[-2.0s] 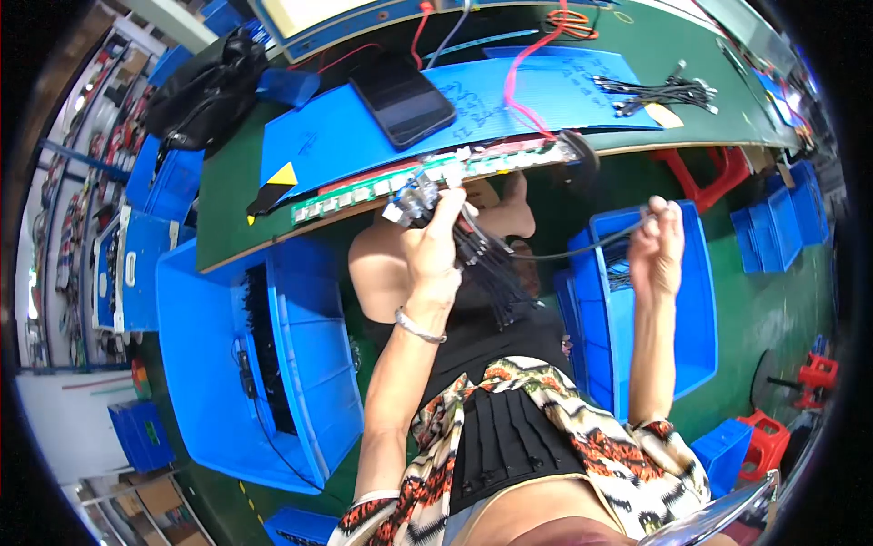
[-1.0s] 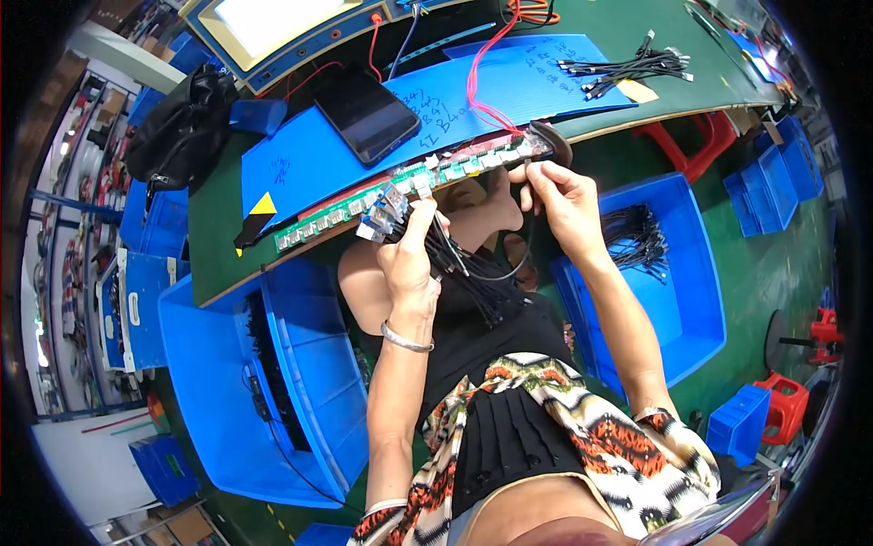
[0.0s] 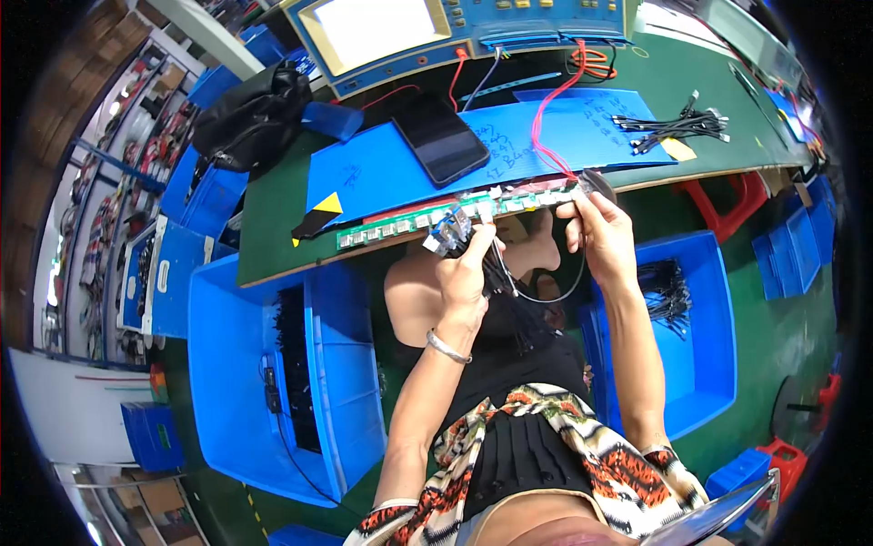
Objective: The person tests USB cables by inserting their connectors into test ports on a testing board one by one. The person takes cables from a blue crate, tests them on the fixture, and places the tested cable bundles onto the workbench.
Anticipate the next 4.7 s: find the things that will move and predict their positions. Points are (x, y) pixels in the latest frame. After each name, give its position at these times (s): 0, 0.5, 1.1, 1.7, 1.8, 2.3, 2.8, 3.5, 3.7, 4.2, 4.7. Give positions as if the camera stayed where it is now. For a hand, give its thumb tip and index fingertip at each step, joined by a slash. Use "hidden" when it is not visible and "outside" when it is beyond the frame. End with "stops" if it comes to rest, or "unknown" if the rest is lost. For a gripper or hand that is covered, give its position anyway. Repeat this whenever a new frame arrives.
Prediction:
bundle of black USB cables: (484, 262) (485, 300) (478, 302) (488, 293) (492, 289) (478, 276) (480, 263) (483, 272) (484, 271) (478, 265) (498, 293)
black USB cable: hidden hidden (543, 301) (536, 336) (532, 323) (578, 288) (542, 313) (539, 303) (539, 300) (545, 296) hidden
left hand: (488, 225)/(489, 226) (507, 278)/(507, 280) (497, 272)/(502, 267) (510, 259)/(512, 264) (511, 260)/(513, 265) (493, 240)/(498, 242) (490, 228)/(492, 231) (491, 230)/(490, 226) (491, 229)/(489, 226) (492, 231)/(493, 234) (522, 279)/(522, 281)
right hand: (579, 197)/(570, 200) (600, 267)/(607, 280) (552, 248)/(553, 244) (531, 324)/(547, 306) (542, 318)/(554, 298) (665, 228)/(651, 236) (579, 227)/(577, 251) (580, 211)/(575, 231) (580, 209)/(575, 223) (580, 209)/(583, 222) (572, 254)/(575, 252)

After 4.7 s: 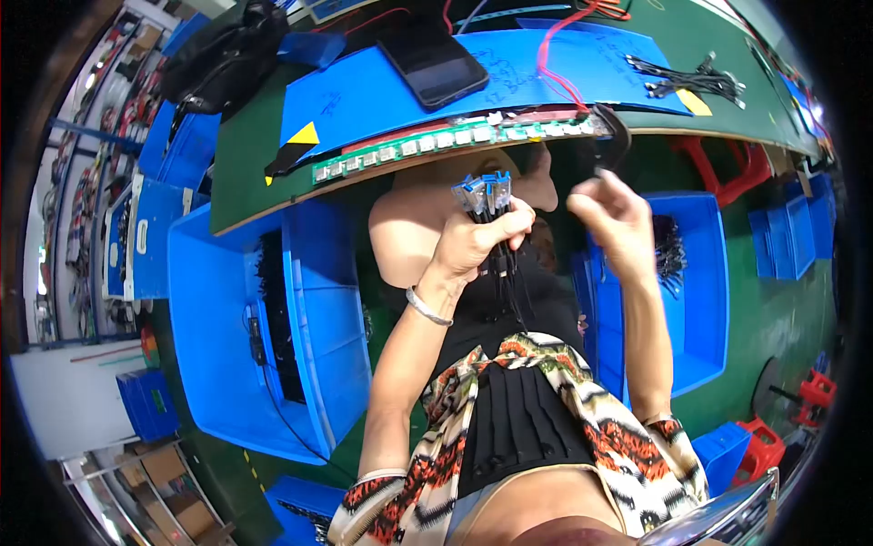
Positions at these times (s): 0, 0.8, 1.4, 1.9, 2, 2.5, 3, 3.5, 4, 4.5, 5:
bundle of black USB cables: (496, 232) (573, 256) (564, 249) (520, 242) (517, 238) (482, 230) (475, 219) (474, 205) (476, 207) (485, 213) (478, 209)
black USB cable: hidden hidden hidden (572, 285) (572, 281) (591, 231) (553, 276) (541, 250) (549, 242) (567, 231) (593, 243)
left hand: (526, 217)/(524, 220) (599, 256)/(594, 243) (597, 250)/(599, 250) (549, 205)/(554, 215) (544, 204)/(547, 213) (494, 187)/(499, 188) (485, 170)/(495, 182) (488, 158)/(490, 168) (492, 160)/(492, 162) (488, 157)/(493, 163) (483, 158)/(486, 170)
right hand: (583, 194)/(585, 192) (619, 244)/(622, 248) (617, 239)/(621, 239) (557, 266)/(578, 254) (555, 270)/(574, 259) (706, 186)/(684, 181) (610, 181)/(603, 196) (585, 154)/(588, 181) (589, 145)/(595, 173) (604, 139)/(589, 163) (614, 135)/(590, 173)

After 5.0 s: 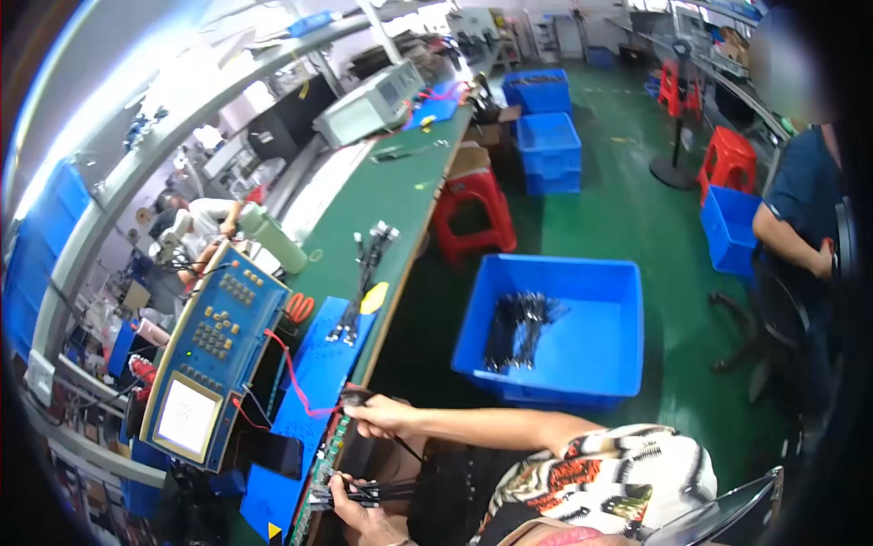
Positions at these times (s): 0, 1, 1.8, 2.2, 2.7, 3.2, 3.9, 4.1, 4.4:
bundle of black USB cables: (357, 494) (378, 515) (398, 503) (415, 498) (416, 497) (397, 507) (397, 510) (398, 511) (390, 520)
black USB cable: (406, 448) (436, 425) (629, 310) (470, 423) (456, 439) (444, 467) (437, 489) (436, 485) (423, 485)
left hand: (331, 476)/(339, 478) (361, 508)/(358, 495) (397, 479)/(395, 480) (418, 477)/(418, 478) (421, 478)/(421, 477) (417, 491)/(421, 490) (408, 496)/(413, 495) (406, 495)/(413, 497) (399, 503)/(404, 503)
right hand: (346, 408)/(364, 430) (363, 384)/(401, 408) (610, 247)/(604, 273) (453, 425)/(467, 435) (441, 445)/(459, 451) (427, 478)/(446, 479) (434, 499)/(431, 503) (433, 495)/(425, 499) (413, 492)/(421, 495)

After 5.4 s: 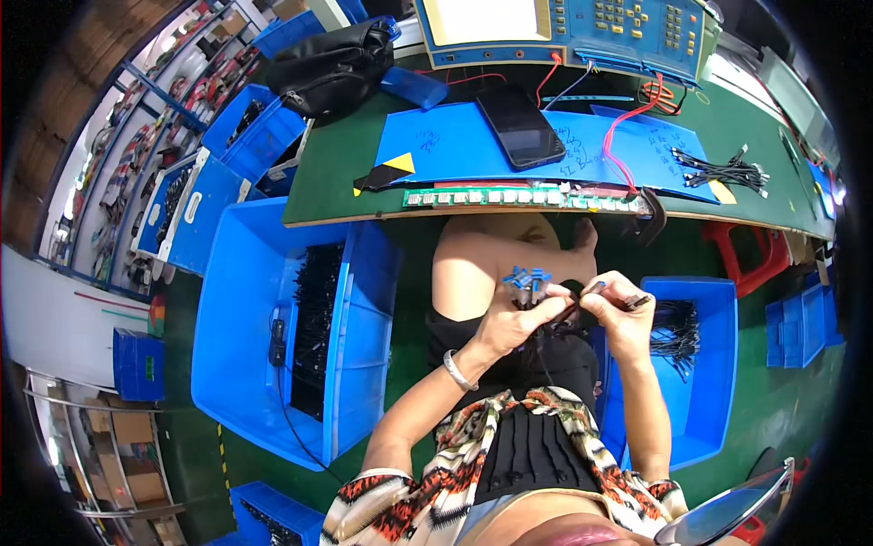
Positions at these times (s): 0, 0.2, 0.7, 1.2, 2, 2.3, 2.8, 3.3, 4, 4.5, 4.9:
bundle of black USB cables: (532, 300) (514, 289) (517, 283) (512, 293) (532, 265) (534, 250) (533, 247) (541, 248) (538, 243) (529, 263) (555, 273)
black USB cable: (636, 302) (652, 291) (592, 312) (706, 273) (652, 258) (653, 249) (650, 250) (658, 242) (664, 230) hidden hidden
black USB cable: (570, 311) (591, 297) (564, 312) (607, 286) (577, 318) (582, 306) (582, 308) (586, 295) (595, 294) (623, 311) hidden
left hand: (560, 302)/(565, 295) (551, 293)/(556, 285) (543, 262)/(551, 264) (536, 266)/(536, 265) (550, 239)/(551, 243) (557, 220)/(559, 226) (555, 225)/(556, 231) (558, 216)/(555, 218) (556, 214)/(557, 220) (561, 248)/(562, 247) (583, 278)/(583, 270)
right hand: (587, 299)/(592, 298) (598, 293)/(608, 293) (554, 315)/(579, 314) (695, 244)/(676, 237) (622, 239)/(616, 259) (622, 231)/(617, 251) (620, 231)/(618, 254) (631, 221)/(630, 244) (634, 214)/(632, 233) (664, 251)/(663, 268) (580, 260)/(592, 262)

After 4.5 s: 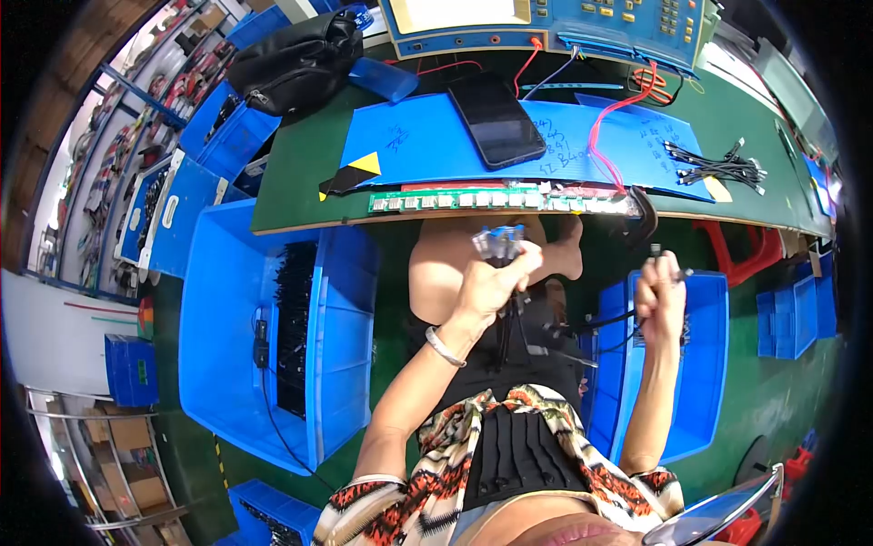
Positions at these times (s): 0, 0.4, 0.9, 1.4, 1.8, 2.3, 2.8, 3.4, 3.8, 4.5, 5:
bundle of black USB cables: (505, 273) (533, 285) (530, 286) (518, 285) (502, 281) (501, 274) (510, 268) (515, 263) (516, 263) (515, 262) (500, 284)
black USB cable: hidden hidden (568, 294) (565, 305) (552, 309) (587, 298) (591, 312) (571, 309) (567, 306) (575, 306) (586, 331)
left hand: (540, 257)/(541, 255) (563, 290)/(564, 281) (565, 283)/(570, 271) (558, 287)/(561, 287) (527, 252)/(534, 251) (523, 241)/(527, 242) (532, 231)/(535, 238) (533, 224)/(535, 228) (536, 225)/(534, 228) (535, 224)/(536, 229) (532, 259)/(532, 252)
right hand: (654, 259)/(652, 276) (560, 271)/(573, 274) (569, 265)/(578, 261) (565, 277)/(577, 264) (541, 333)/(563, 332) (661, 311)/(665, 307) (680, 244)/(662, 242) (618, 235)/(617, 255) (618, 232)/(608, 247) (626, 221)/(624, 232) (646, 273)/(645, 293)

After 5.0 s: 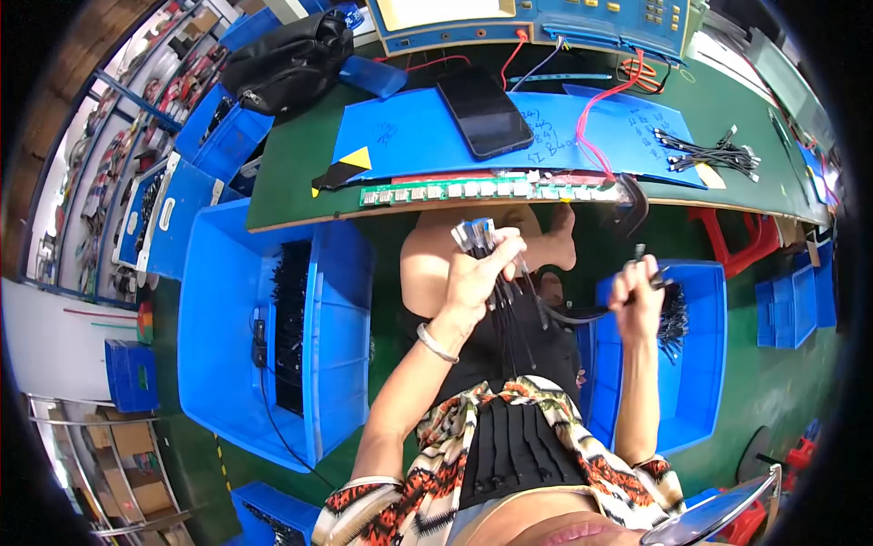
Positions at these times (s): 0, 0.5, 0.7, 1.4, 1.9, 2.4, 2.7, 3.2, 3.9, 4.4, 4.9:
bundle of black USB cables: (491, 273) (527, 289) (520, 297) (509, 282) (511, 280) (526, 279) (501, 275) (494, 271) (509, 266) stops
black USB cable: hidden hidden hidden hidden hidden (556, 280) (545, 292) (573, 299) (584, 291) (564, 299) (565, 296)
left hand: (522, 247)/(522, 241) (566, 296)/(572, 272) (552, 288)/(557, 278) (530, 259)/(540, 255) (520, 251)/(529, 251) (563, 278)/(561, 275) (523, 237)/(525, 239) (514, 236)/(517, 239) (524, 228)/(529, 231) (530, 220)/(529, 222) (527, 220)/(528, 221)
right hand: (639, 259)/(638, 280) (549, 275)/(558, 266) (556, 274)/(563, 266) (563, 261)/(567, 262) (568, 246)/(577, 254) (562, 262)/(567, 261) (545, 309)/(547, 297) (643, 325)/(643, 328) (670, 234)/(649, 233) (613, 215)/(604, 233) (617, 208)/(606, 230)

